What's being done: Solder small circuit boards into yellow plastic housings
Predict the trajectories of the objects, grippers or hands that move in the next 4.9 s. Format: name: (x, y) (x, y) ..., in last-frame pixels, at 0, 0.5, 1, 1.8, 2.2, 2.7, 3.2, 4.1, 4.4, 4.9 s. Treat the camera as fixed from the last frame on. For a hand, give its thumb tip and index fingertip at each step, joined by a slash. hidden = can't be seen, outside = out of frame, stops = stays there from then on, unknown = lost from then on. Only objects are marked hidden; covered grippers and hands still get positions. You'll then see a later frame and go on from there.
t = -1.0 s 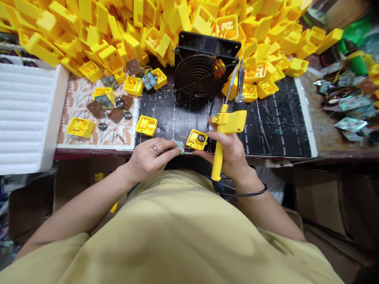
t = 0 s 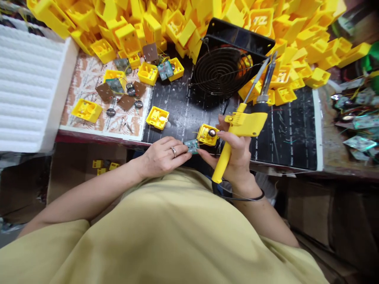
yellow soldering gun: (245, 124) (235, 123) (252, 117) (275, 126) (283, 127) (281, 129) (284, 123) (245, 124) (293, 124) outside
yellow plastic housing: (208, 135) (206, 133) (208, 130) (211, 133) (212, 135) (212, 135) (213, 133) (213, 136) (249, 134) (355, 165)
green and brown circuit board with buzzer: (191, 146) (195, 147) (204, 148) (220, 149) (219, 150) (219, 150) (216, 147) (208, 88) (181, 115) hidden
left hand: (185, 156)/(191, 156) (188, 157)/(194, 156) (188, 148)/(200, 144) (203, 137)/(207, 133) (205, 141)/(205, 134) (205, 143)/(206, 134) (206, 140)/(209, 138) (209, 108)/(196, 116) (181, 128)/(170, 139) (356, 104)/(330, 118)
right hand: (200, 151)/(217, 134) (204, 143)/(210, 134) (211, 141)/(226, 126) (222, 149)/(252, 134) (232, 144)/(257, 132) (232, 145)/(256, 133) (226, 148)/(253, 134) (203, 147)/(221, 129) (230, 147)/(265, 129) (295, 171)/outside

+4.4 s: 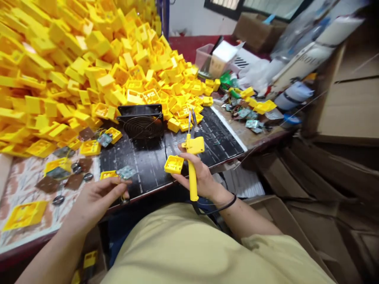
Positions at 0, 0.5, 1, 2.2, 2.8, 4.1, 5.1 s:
yellow soldering gun: (194, 146) (269, 156) (195, 161) (154, 149) hidden (134, 162) (136, 188)
yellow plastic housing: (174, 165) (220, 159) (167, 179) (148, 167) hidden (151, 154) (151, 154)
yellow plastic housing: (108, 176) (108, 176) (108, 176) (108, 176) hidden (130, 172) (130, 172)
yellow plastic housing: (114, 135) (114, 135) (114, 135) (114, 135) (89, 146) (129, 192) (121, 193)
green and brown circuit board with buzzer: (105, 140) (105, 140) (105, 140) hidden (65, 121) (104, 200) hidden
left hand: (128, 184)/(126, 196) (214, 123)/(212, 132) (166, 189)/(167, 166) (104, 149)/(108, 141) (66, 124)/(74, 125) (90, 184)/(94, 181) (105, 200)/(107, 203)
right hand: (174, 176)/(180, 157) (214, 173)/(244, 166) (172, 197)/(179, 178) (147, 187)/(141, 173) unknown

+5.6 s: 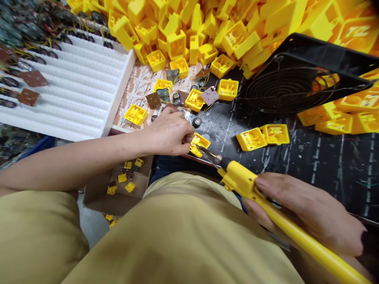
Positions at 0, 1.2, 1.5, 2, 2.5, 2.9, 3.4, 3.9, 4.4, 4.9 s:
yellow soldering gun: (242, 180) (281, 156) (245, 107) (222, 68) (241, 99) (271, 114) (255, 111) (241, 122) (242, 120) (248, 123)
yellow plastic housing: (199, 145) (199, 145) (200, 145) (190, 169) (129, 166) hidden hidden hidden hidden hidden
yellow plastic housing: (228, 88) (228, 88) (228, 88) (224, 100) (219, 112) (220, 142) (220, 135) (213, 140) (212, 138) (204, 143)
green and brown circuit board with buzzer: (210, 95) (210, 95) (210, 95) (207, 88) (209, 109) (205, 157) (201, 145) (186, 139) hidden hidden
left hand: (187, 144)/(182, 145) (187, 143)/(184, 144) (188, 143)/(185, 141) (187, 176)/(209, 166) (129, 181)/(144, 169) (212, 148)/(200, 136) (192, 138)/(193, 137) (180, 138)/(182, 133) (197, 136)/(197, 139) (193, 140)/(190, 144)
right hand: (246, 195)/(242, 186) (265, 190)/(324, 156) (228, 138)/(218, 129) (218, 98)/(204, 91) (222, 130)/(217, 115) (233, 149)/(234, 134) (223, 145)/(226, 128) (212, 153)/(217, 135) (211, 150)/(217, 135) (214, 156)/(219, 141)

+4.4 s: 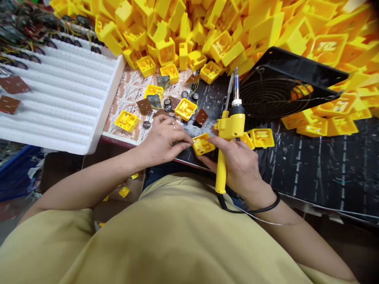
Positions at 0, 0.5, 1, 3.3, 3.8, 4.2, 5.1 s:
yellow soldering gun: (230, 128) (235, 131) (247, 178) (234, 109) (242, 113) (242, 134) (215, 123)
yellow plastic housing: (203, 144) (195, 149) (196, 149) (121, 181) hidden hidden hidden
yellow plastic housing: (185, 110) (185, 110) (185, 110) (185, 110) (197, 146) (196, 151) (193, 144)
green and brown circuit board with buzzer: (201, 117) (201, 117) (201, 117) (201, 117) (215, 140) (207, 149) hidden
left hand: (189, 142)/(189, 145) (184, 147)/(183, 150) (184, 148)/(182, 150) (140, 163)/(141, 137) (189, 148)/(201, 133) (209, 133)/(206, 138) (185, 138)/(186, 140)
right hand: (202, 156)/(207, 142) (204, 162)/(209, 149) (248, 195)/(252, 171) (208, 142)/(212, 135) (214, 143)/(211, 135) (209, 161)/(211, 151) (190, 156)/(197, 138)

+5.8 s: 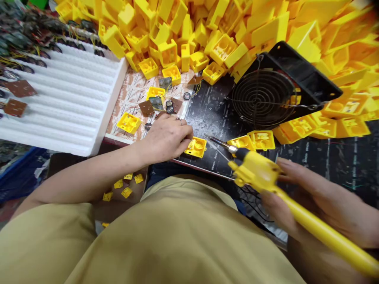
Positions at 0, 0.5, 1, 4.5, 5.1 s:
yellow soldering gun: (223, 148) (228, 169) (240, 170) hidden (204, 122)
yellow plastic housing: (213, 73) (213, 73) (213, 73) (192, 127) (186, 145)
green and brown circuit board with buzzer: (195, 80) (195, 80) (195, 80) (189, 114) (187, 138)
left hand: (188, 138)/(186, 139) (187, 139)/(185, 140) (187, 138)/(185, 140) (190, 107)/(184, 113) (168, 146)/(177, 139)

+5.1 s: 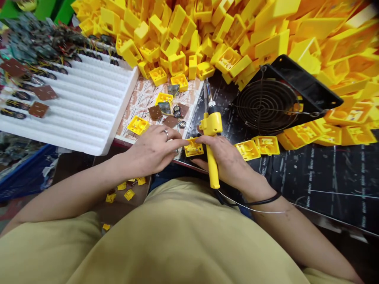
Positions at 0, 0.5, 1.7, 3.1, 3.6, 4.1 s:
yellow soldering gun: (211, 125) (235, 130) hidden (285, 148) (264, 139) hidden
yellow plastic housing: (193, 148) (206, 146) (203, 150) stops
green and brown circuit board with buzzer: (193, 141) (190, 156) hidden hidden (186, 148) hidden
left hand: (176, 148)/(184, 141) (193, 144)/(194, 146) (191, 148)/(189, 149) (192, 148)/(189, 148) (188, 140)/(191, 140) (195, 147)/(192, 150)
right hand: (196, 157)/(196, 142) (201, 160)/(210, 143) unknown

